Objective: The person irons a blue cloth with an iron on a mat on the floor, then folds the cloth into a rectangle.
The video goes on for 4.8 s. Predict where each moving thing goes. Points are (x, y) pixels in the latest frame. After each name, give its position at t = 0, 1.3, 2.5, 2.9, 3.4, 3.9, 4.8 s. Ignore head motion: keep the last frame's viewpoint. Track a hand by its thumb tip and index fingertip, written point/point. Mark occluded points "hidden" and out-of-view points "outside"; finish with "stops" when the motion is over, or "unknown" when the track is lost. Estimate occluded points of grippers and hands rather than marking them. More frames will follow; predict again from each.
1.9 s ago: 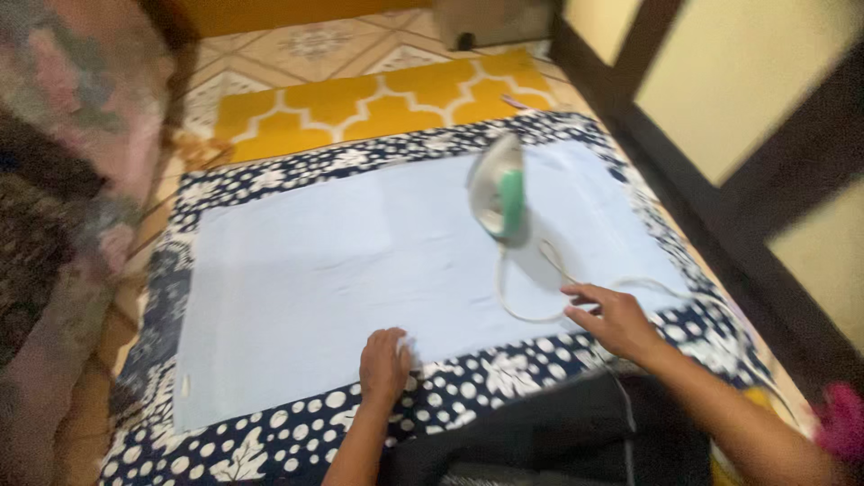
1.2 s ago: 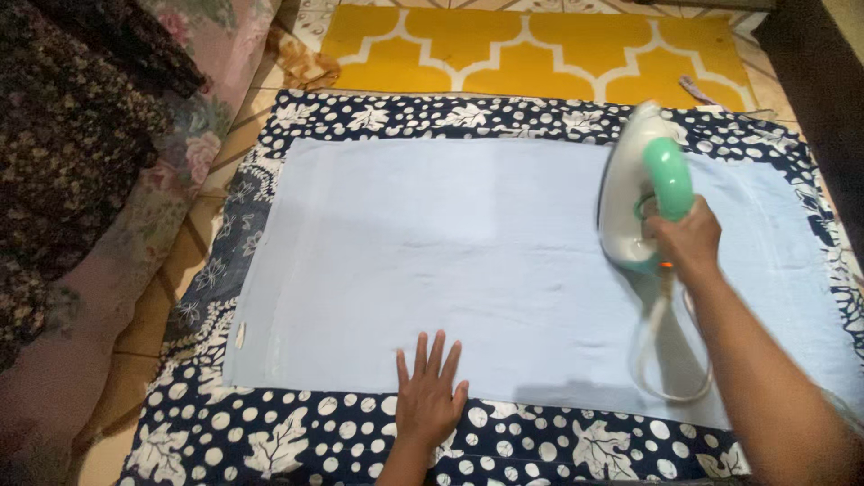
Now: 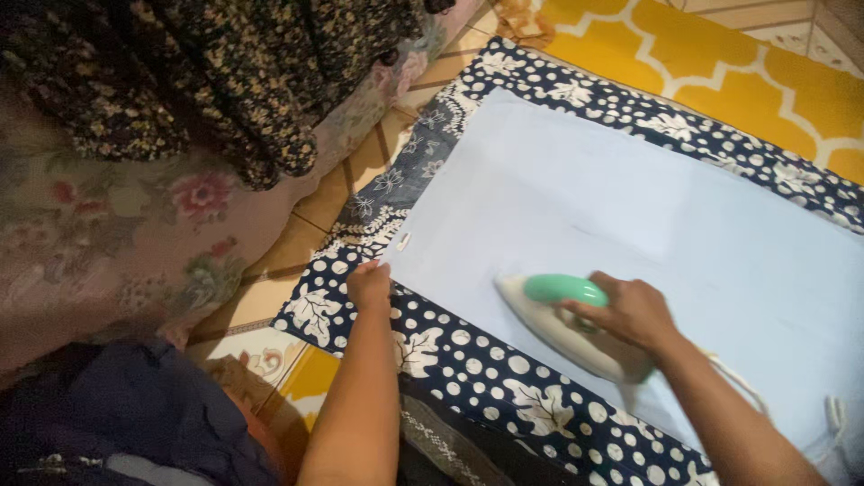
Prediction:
white and green iron: (574, 328) (514, 151) (563, 328) (570, 180) (586, 143) (707, 211) (722, 340)
left hand: (387, 264)/(381, 263) (434, 269)/(429, 242) (492, 276)/(479, 245) (510, 288)/(494, 248) (512, 301)/(496, 261) (511, 294)/(494, 259) (602, 349)/(590, 307)
right hand: (567, 307)/(582, 296) (506, 122)/(536, 111) (553, 322)/(587, 312) (563, 157)/(597, 151) (579, 103)/(611, 100) (714, 162)/(746, 184) (694, 316)/(721, 311)

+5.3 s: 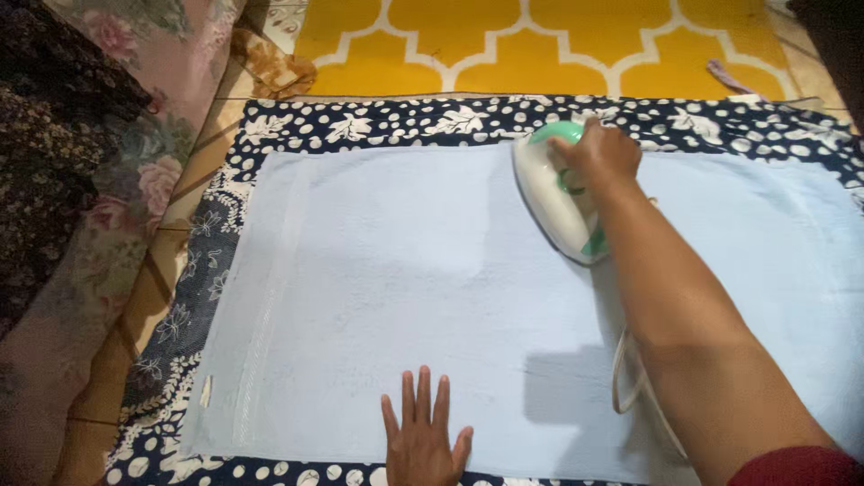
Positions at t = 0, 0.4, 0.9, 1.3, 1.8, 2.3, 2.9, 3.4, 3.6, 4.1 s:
white and green iron: (562, 193) (572, 267) (629, 444) (625, 249) (641, 228) (735, 457) (704, 216) (735, 286) (797, 403) (825, 334)
left hand: (469, 427)/(440, 377) (467, 417)/(440, 368) (542, 429)/(521, 369) (544, 425)/(525, 369) (543, 424)/(521, 368) (569, 418)/(541, 364) (579, 434)/(558, 380) (581, 436)/(558, 378) (582, 431)/(563, 374) (584, 429)/(566, 375)
right hand: (546, 145)/(585, 134) (554, 221)/(591, 218) (625, 416)/(655, 402) (614, 209)/(651, 200) (636, 178)/(678, 171) (732, 418)/(765, 415) (702, 172)/(746, 167) (735, 230)/(785, 229) (798, 355)/(842, 353) (822, 287)/outside

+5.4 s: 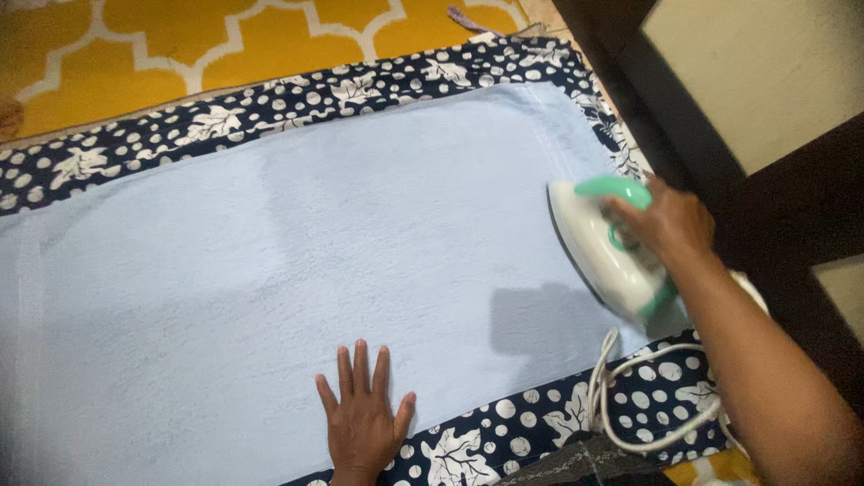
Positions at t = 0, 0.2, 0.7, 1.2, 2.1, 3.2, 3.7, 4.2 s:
white and green iron: (614, 248) (587, 179) (567, 135) (645, 291) (430, 377) outside outside outside
left hand: (411, 393)/(380, 350) (414, 391)/(382, 348) (411, 386)/(379, 343) (408, 407)/(378, 359) outside outside outside outside
right hand: (601, 210)/(645, 200) (579, 135)/(617, 123) (557, 91)/(596, 84) (636, 247)/(675, 242) (418, 369)/(434, 333) outside outside outside

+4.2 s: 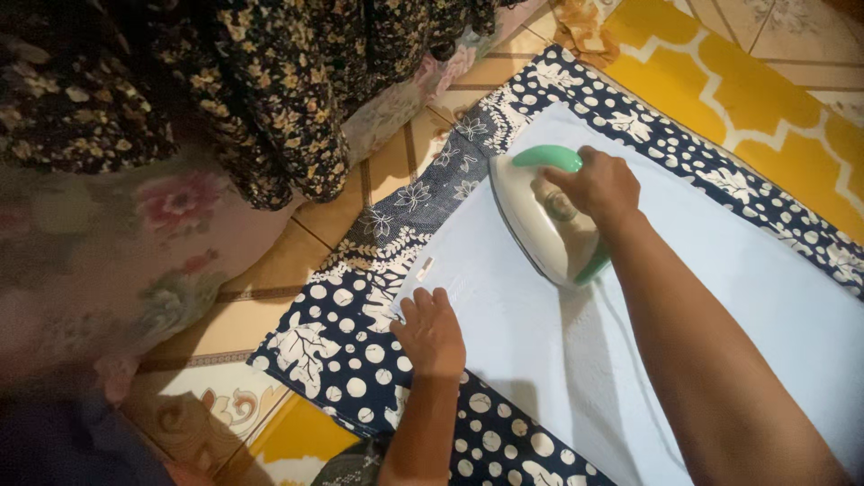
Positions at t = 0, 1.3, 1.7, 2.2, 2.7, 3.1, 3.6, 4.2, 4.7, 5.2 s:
white and green iron: (548, 216) (609, 153) (633, 180) (751, 276) (665, 184) (630, 164) (812, 339) (679, 392) (540, 390) outside
left hand: (444, 321)/(438, 302) (471, 327)/(465, 284) (469, 331)/(466, 285) (459, 345)/(464, 292) (476, 338)/(468, 287) (480, 341)/(469, 289) (478, 348)/(466, 292) (410, 305)/(395, 276) (428, 296)/(420, 270) (656, 431)/(652, 381)
right hand: (539, 173)/(575, 160) (603, 115)/(640, 95) (637, 127)/(665, 137) (771, 223)/(789, 264) (670, 138)/(683, 146) (633, 119)/(663, 116) (843, 292)/outside (684, 354)/(696, 356) (524, 377)/(549, 348) outside

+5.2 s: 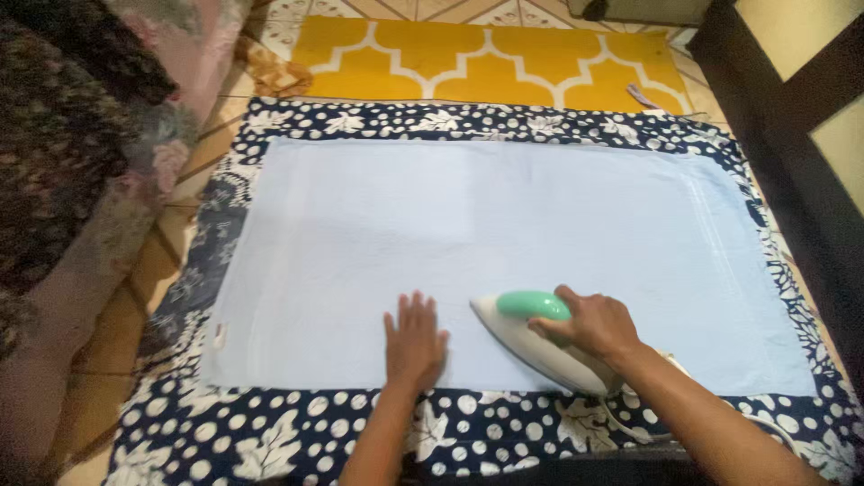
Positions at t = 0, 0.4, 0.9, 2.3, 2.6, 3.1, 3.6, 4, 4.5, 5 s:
white and green iron: (543, 340) (528, 219) (530, 163) (570, 318) (532, 337) (549, 335) (612, 249) (604, 173) (667, 279) (688, 232)
left hand: (445, 330)/(427, 298) (477, 333)/(456, 295) (480, 335)/(458, 296) (471, 340)/(450, 303) (438, 364)/(402, 336) (446, 347)/(413, 317) (538, 338)/(525, 297) (536, 347)/(520, 307) stops
right hand: (527, 327)/(552, 309) (514, 192)/(543, 180) (518, 125)/(544, 120) (561, 300)/(575, 290) (514, 333)/(526, 311) (530, 328)/(540, 307) (600, 223)/(626, 216) (597, 139)/(623, 138) (662, 247)/(680, 251) (681, 203)/(714, 200)

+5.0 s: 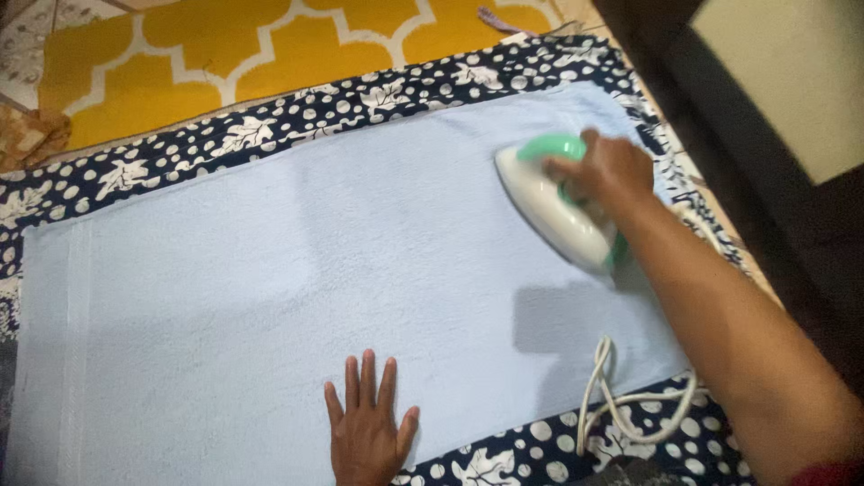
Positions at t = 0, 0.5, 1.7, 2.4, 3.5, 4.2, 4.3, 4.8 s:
white and green iron: (562, 203) (594, 140) (695, 342) (763, 314) (645, 252) (623, 296) stops
light blue cloth: (348, 290) (348, 290) (348, 290) (442, 267) (379, 252) (364, 268) (368, 269) (324, 270)
left hand: (416, 406)/(386, 362) (414, 397)/(386, 355) (144, 473)/(119, 476) (459, 419)/(450, 400) (262, 388)/(257, 387) (260, 394)/(255, 390) (259, 398)/(254, 395) (233, 332)/(244, 308)
right hand: (542, 171)/(582, 154) (591, 95)/(632, 94) (698, 304)/(725, 301) (745, 315)/(790, 313) (639, 287)/(667, 281) (489, 347)/(477, 331) (508, 337)/(501, 323) (396, 323)/(384, 318)

